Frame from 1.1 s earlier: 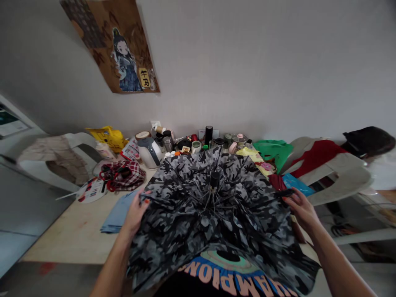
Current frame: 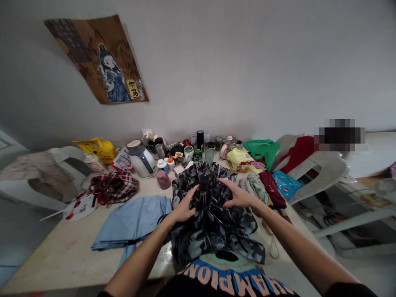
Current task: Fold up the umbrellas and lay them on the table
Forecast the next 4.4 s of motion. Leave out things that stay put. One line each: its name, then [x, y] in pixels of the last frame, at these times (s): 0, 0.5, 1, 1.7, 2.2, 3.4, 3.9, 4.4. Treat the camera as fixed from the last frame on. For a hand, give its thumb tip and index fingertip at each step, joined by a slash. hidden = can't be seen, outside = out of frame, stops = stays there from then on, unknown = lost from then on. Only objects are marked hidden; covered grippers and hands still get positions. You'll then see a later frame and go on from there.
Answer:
grey and black camouflage umbrella: [209, 214] [207, 213] [206, 214] [211, 223] [212, 214] [227, 211] [221, 207] [231, 215]
left hand: [195, 210]/[198, 185] [210, 216]/[208, 189] [207, 217]/[208, 207] [216, 223]/[212, 200] [190, 207]/[191, 207] [122, 215]/[121, 211] [213, 220]/[201, 185] [234, 211]/[230, 201]
right hand: [225, 206]/[218, 180] [208, 208]/[201, 191] [206, 215]/[207, 194] [207, 208]/[207, 195] [213, 193]/[216, 194] [298, 179]/[304, 184] [227, 193]/[229, 180] [221, 201]/[221, 192]

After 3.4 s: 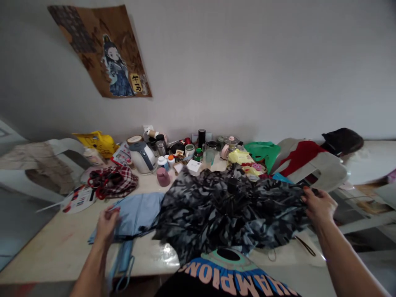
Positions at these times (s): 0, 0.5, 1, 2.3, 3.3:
grey and black camouflage umbrella: [226, 211] [221, 207] [231, 216] [228, 223] [227, 182]
left hand: [120, 211]/[119, 207] [212, 220]/[202, 184] [234, 212]/[230, 202] [211, 196]/[205, 177] [219, 195]/[220, 204]
right hand: [300, 183]/[306, 188] [228, 193]/[230, 180] [222, 201]/[222, 192] [225, 204]/[228, 191] [220, 218]/[214, 214]

